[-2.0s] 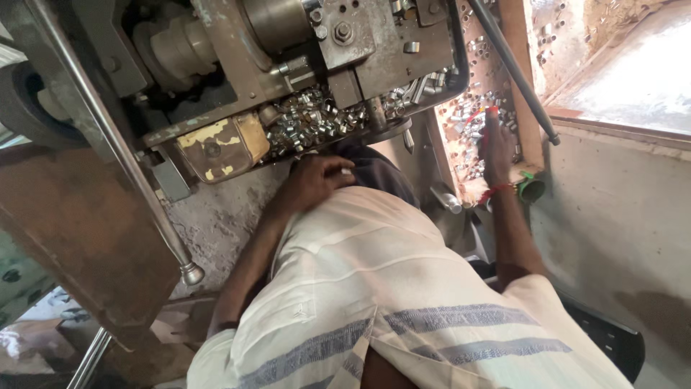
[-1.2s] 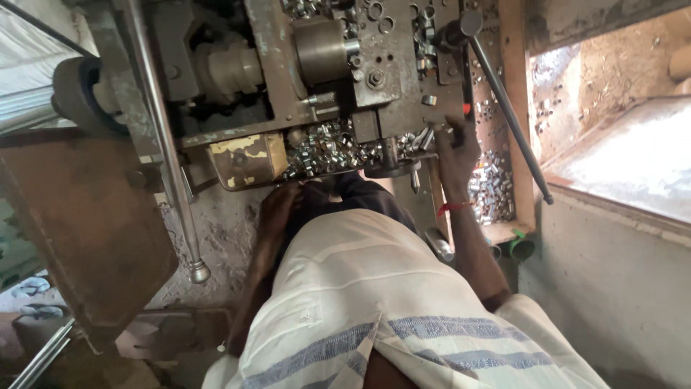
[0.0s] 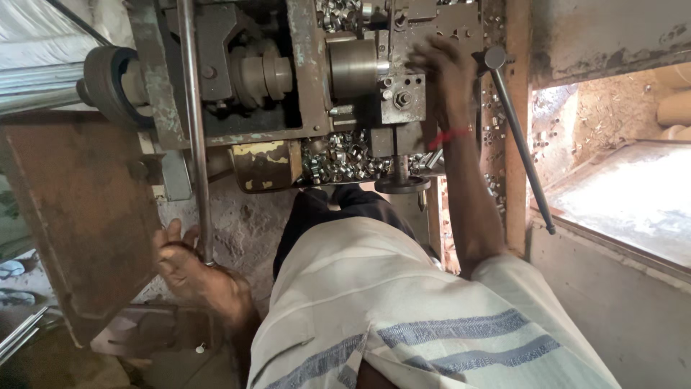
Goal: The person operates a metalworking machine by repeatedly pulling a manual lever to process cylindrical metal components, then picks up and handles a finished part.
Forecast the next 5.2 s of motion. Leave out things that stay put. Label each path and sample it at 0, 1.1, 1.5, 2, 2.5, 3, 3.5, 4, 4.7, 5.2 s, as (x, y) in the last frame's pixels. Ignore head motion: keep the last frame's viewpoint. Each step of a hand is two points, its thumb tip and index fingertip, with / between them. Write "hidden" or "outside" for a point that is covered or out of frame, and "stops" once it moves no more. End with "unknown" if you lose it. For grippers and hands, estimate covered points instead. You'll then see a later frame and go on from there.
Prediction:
long steel lever: (195, 121) (191, 124) (162, 127) (147, 118) (151, 118) (141, 126) stops
left hand: (164, 249)/(165, 231) (136, 247)/(122, 231) (132, 250)/(94, 247) (70, 254)/(61, 242) (109, 235)/(43, 259) (45, 261)/(24, 251) (40, 269)/(26, 247) (38, 275)/(24, 248) (41, 267)/(30, 244) (44, 267)/(31, 248)
right hand: (429, 51)/(428, 38) (385, 188)/(392, 179) (387, 188)/(398, 161) (377, 191)/(390, 174) (377, 194)/(385, 188) (418, 198)/(416, 202) (423, 197)/(423, 202) (403, 188)/(395, 201) (440, 182)/(415, 206) (444, 180)/(420, 205)

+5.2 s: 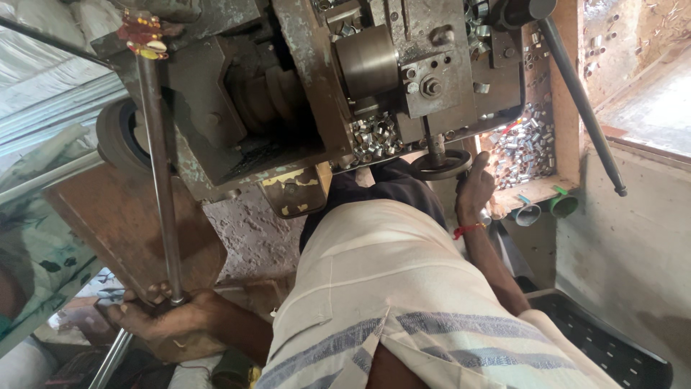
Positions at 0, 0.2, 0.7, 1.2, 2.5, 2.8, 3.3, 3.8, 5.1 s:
left hand: (122, 318)/(105, 300) (145, 304)/(112, 306) (129, 312)/(117, 299) (112, 311)/(124, 293) (128, 324)/(120, 297) (146, 297)/(121, 304) (168, 272)/(127, 309) (121, 316)/(101, 304) (158, 280)/(123, 314)
right hand: (487, 154)/(459, 179) (423, 181)/(423, 188) (420, 188)/(418, 187) (409, 179)/(410, 173) (490, 157)/(461, 183) (443, 174)/(434, 179) (421, 187)/(417, 187) (408, 181)/(408, 180) (485, 160)/(459, 184)

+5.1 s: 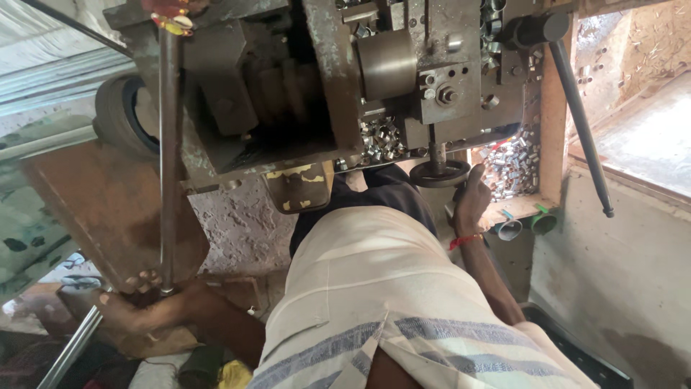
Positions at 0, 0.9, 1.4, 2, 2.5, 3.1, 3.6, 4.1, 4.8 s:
long steel lever: (168, 158) (177, 157) (165, 161) (181, 165) (176, 168) (181, 162) (176, 162) (181, 170) (172, 169)
left hand: (148, 267)/(109, 301) (160, 281)/(131, 304) (157, 267)/(118, 308) (114, 311)/(107, 287) (129, 294)/(108, 299) (154, 275)/(124, 297) (137, 275)/(106, 299) (124, 305)/(124, 288) (131, 281)/(138, 282)
right hand: (484, 167)/(456, 190) (442, 177)/(434, 168) (433, 179)/(434, 172) (488, 171)/(458, 192) (459, 180)/(444, 192) (432, 191)/(431, 189) (427, 195)/(430, 185) (465, 173)/(448, 172) (487, 163)/(461, 192)

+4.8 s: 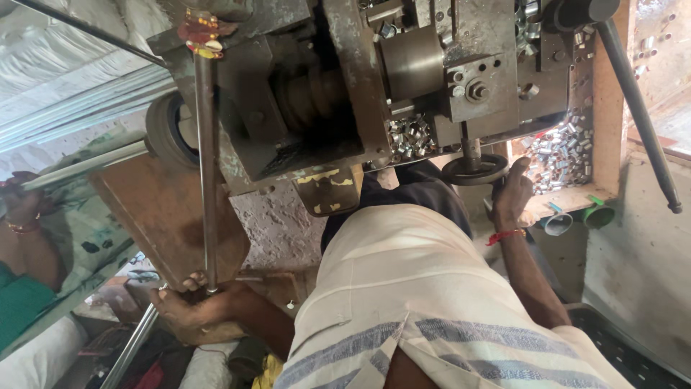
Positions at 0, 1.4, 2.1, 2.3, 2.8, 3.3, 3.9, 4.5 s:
left hand: (175, 278)/(181, 279) (193, 278)/(169, 293) (163, 300)/(180, 282) (165, 303)/(170, 282) (187, 283)/(162, 301) (175, 309)/(184, 285) (186, 282)/(160, 301) (169, 289)/(154, 287)
right hand: (529, 158)/(499, 189) (492, 172)/(486, 164) (529, 163)/(502, 192) (530, 162)/(501, 192) (459, 175)/(456, 169) (464, 173)/(461, 168) (455, 179)/(457, 173) (528, 166)/(497, 193)

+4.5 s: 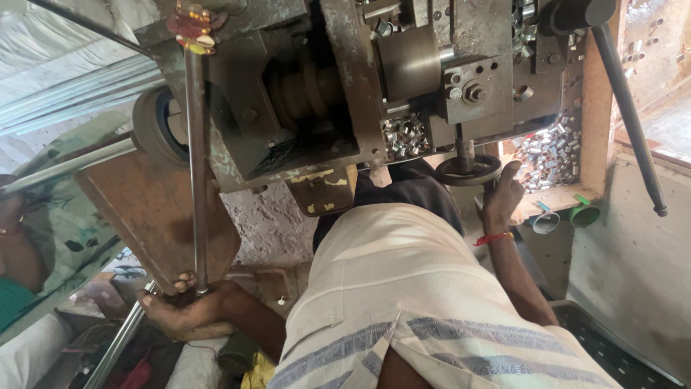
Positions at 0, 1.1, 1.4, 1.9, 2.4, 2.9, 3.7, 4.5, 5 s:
left hand: (156, 293)/(140, 291) (180, 288)/(149, 317) (174, 290)/(149, 311) (172, 285)/(149, 308) (166, 283)/(142, 307) (177, 288)/(152, 311) (177, 293)/(151, 315) (171, 293)/(149, 309) (165, 290)/(143, 305)
right hand: (519, 164)/(489, 191) (447, 176)/(446, 168) (432, 181)/(436, 176) (449, 183)/(446, 184) (516, 168)/(487, 195) (449, 177)/(451, 179) (445, 174)/(442, 168) (502, 168)/(474, 185) (519, 162)/(491, 189)

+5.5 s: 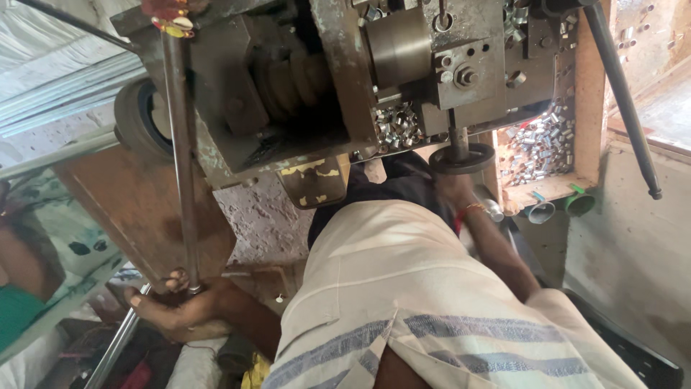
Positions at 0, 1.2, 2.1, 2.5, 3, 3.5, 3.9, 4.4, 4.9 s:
long steel lever: (185, 160) (187, 162) (190, 162) (187, 164) (199, 167) (188, 164) (194, 166) stops
left hand: (167, 281)/(141, 304) (174, 277)/(145, 304) (151, 309)/(139, 287) (171, 283)/(145, 303) (163, 312)/(161, 282) (174, 284)/(153, 300) (157, 297)/(145, 285) (142, 304)/(143, 283) (148, 305)/(150, 282)
right hand: (433, 168)/(434, 164) (452, 177)/(445, 180) (515, 155)/(485, 178) (481, 166)/(476, 166) (456, 167)/(460, 154) (445, 165)/(452, 150) (497, 161)/(480, 169) (521, 159)/(489, 183) (440, 174)/(441, 178)

